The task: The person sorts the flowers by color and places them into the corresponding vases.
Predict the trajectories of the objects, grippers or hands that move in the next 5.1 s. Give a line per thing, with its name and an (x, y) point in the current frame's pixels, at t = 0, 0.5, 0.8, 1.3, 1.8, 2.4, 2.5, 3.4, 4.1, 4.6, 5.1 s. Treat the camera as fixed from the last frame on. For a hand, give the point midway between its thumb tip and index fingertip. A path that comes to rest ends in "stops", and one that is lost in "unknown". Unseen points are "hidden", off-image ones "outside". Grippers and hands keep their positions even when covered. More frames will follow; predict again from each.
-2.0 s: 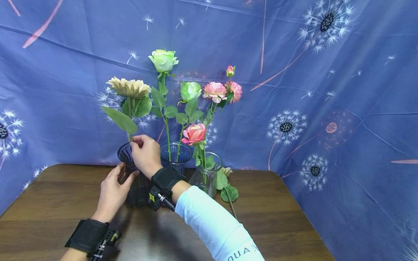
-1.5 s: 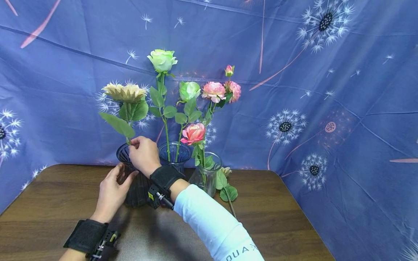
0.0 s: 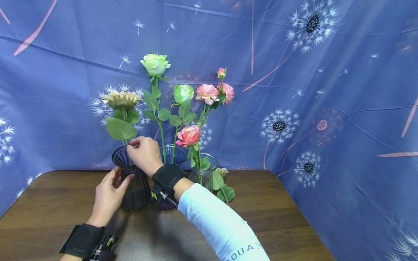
cream sunflower: (225, 194) (225, 194) (225, 194) (225, 194) (225, 194) (225, 194) (225, 194) (229, 194) (229, 194) (234, 197) (246, 182)
right hand: (131, 145) (152, 142) (171, 141) (198, 139) (223, 156) (236, 193) (236, 197) (233, 210) (233, 211) (237, 210) (248, 194)

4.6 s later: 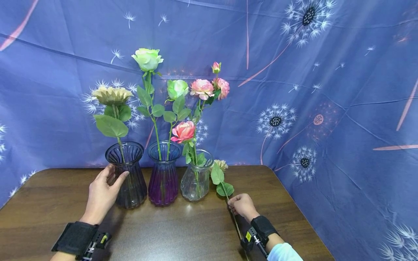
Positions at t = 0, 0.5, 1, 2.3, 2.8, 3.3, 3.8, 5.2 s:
cream sunflower: (226, 193) (237, 178) (241, 151) (168, 84) (143, 63) (137, 68) (135, 78) (126, 118)
right hand: (233, 206) (244, 190) (246, 165) (171, 107) (145, 89) (139, 91) (138, 99) (131, 134)

